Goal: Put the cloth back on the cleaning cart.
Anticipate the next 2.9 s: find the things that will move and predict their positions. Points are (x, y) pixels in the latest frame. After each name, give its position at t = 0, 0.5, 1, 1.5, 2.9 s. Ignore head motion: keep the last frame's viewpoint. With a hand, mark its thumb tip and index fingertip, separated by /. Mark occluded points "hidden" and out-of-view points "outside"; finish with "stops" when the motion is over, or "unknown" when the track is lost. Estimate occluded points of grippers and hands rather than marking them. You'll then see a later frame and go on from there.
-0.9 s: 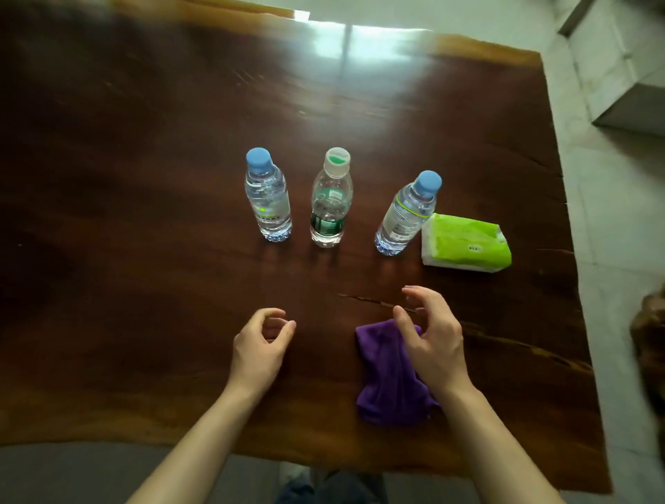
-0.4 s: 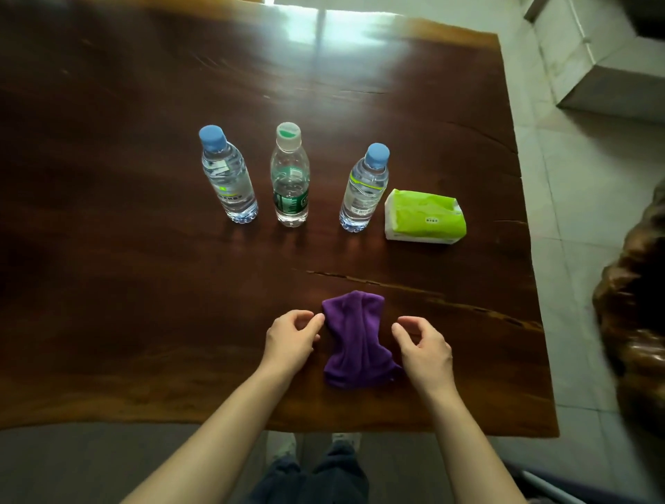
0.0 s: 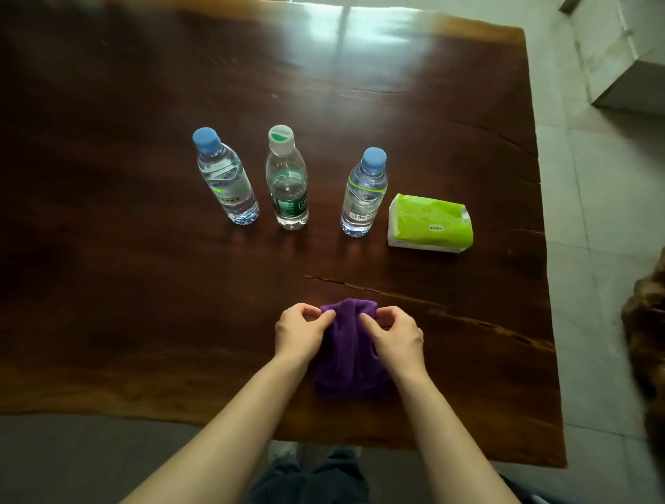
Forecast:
purple cloth: (350, 350) (355, 351) (427, 393) outside hidden
left hand: (330, 309)/(322, 314) (320, 325)/(315, 310) (382, 350)/(389, 334) outside unknown
right hand: (363, 312)/(372, 311) (380, 336)/(397, 303) (479, 418)/(486, 393) outside unknown

